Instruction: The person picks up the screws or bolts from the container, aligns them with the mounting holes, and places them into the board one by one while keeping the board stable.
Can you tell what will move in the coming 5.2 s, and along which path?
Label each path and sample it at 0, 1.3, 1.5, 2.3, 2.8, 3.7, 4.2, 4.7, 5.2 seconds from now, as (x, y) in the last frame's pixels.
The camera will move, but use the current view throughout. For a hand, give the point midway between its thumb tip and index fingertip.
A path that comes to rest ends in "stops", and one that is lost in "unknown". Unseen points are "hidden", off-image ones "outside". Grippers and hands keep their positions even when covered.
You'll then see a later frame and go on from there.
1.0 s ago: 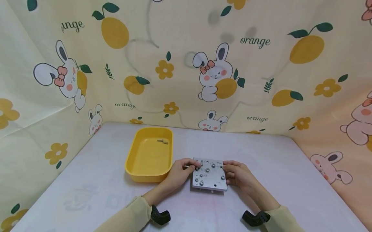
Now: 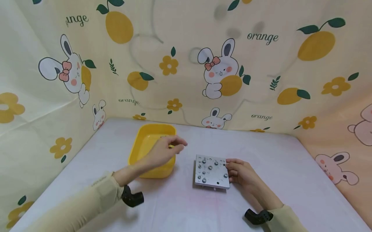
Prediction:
small silver screw: (169, 140) (169, 140) (171, 141) (172, 145) (173, 144) (170, 135) (179, 129) (201, 142) (207, 153)
left hand: (188, 146) (170, 136) (172, 139) (175, 145) (175, 145) (174, 134) (182, 127) (204, 139) (210, 149)

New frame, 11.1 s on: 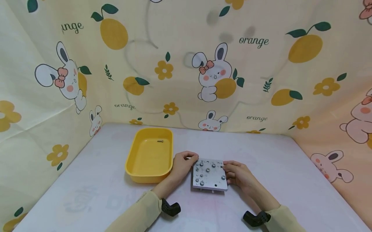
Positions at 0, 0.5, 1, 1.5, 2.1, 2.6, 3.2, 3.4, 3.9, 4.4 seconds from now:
small silver screw: (160, 141) (160, 141) (160, 141) (160, 141) (162, 144) (161, 145) (183, 135) (198, 144) (206, 156) (207, 160)
left hand: (201, 157) (200, 158) (178, 131) (167, 137) (166, 144) (165, 146) (188, 131) (203, 139) (211, 151) (211, 155)

